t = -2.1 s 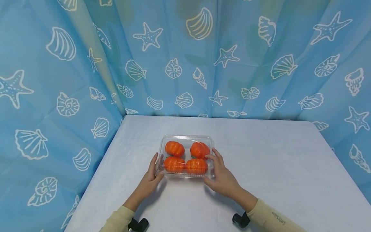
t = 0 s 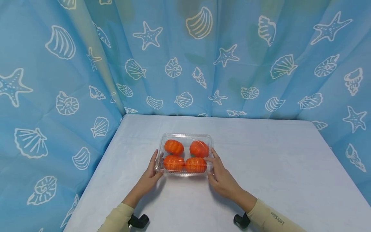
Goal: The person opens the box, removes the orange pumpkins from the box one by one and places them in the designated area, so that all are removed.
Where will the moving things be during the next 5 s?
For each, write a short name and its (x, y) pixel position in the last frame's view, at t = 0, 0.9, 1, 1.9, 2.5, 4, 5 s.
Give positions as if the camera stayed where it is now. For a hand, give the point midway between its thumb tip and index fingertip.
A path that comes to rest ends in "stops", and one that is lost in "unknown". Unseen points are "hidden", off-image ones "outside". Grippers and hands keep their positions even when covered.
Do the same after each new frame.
right hand: (208, 164) (209, 165) (210, 165) (212, 162) (213, 160) (216, 125) (215, 111)

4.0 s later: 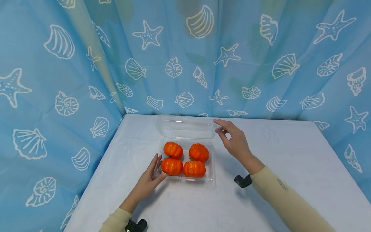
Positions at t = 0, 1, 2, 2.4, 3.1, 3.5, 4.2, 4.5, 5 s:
right hand: (217, 126) (216, 111) (214, 122) (213, 127) (213, 131) (214, 131) (204, 144) (201, 151) (199, 157)

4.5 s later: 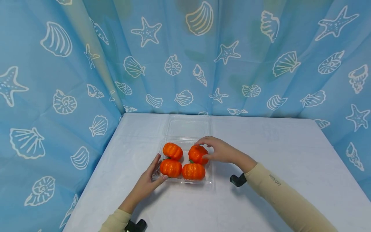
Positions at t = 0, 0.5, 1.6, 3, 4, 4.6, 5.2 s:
small orange pumpkin: (198, 155) (198, 155) (197, 155) (199, 154) (201, 148) (206, 145) (210, 144)
right hand: (200, 150) (198, 156) (198, 153) (198, 153) (204, 145) (211, 141) (215, 140)

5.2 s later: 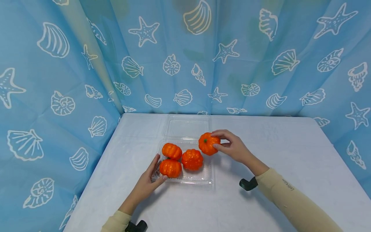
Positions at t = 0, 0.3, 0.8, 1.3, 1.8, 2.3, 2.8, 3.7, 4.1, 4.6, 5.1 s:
small orange pumpkin: (209, 144) (213, 142) (224, 141) (227, 144) stops
right hand: (214, 140) (219, 139) (231, 138) (233, 141) (233, 142) (233, 141) (231, 140) (213, 136) (204, 138) (196, 144) (193, 149)

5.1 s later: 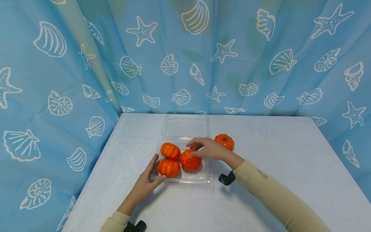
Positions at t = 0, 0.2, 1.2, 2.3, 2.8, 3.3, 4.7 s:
small orange pumpkin: (191, 160) (191, 161) (190, 159) (190, 162) (189, 162) (189, 159) (203, 148)
right hand: (191, 149) (191, 151) (193, 155) (192, 158) (192, 159) (191, 157) (207, 147)

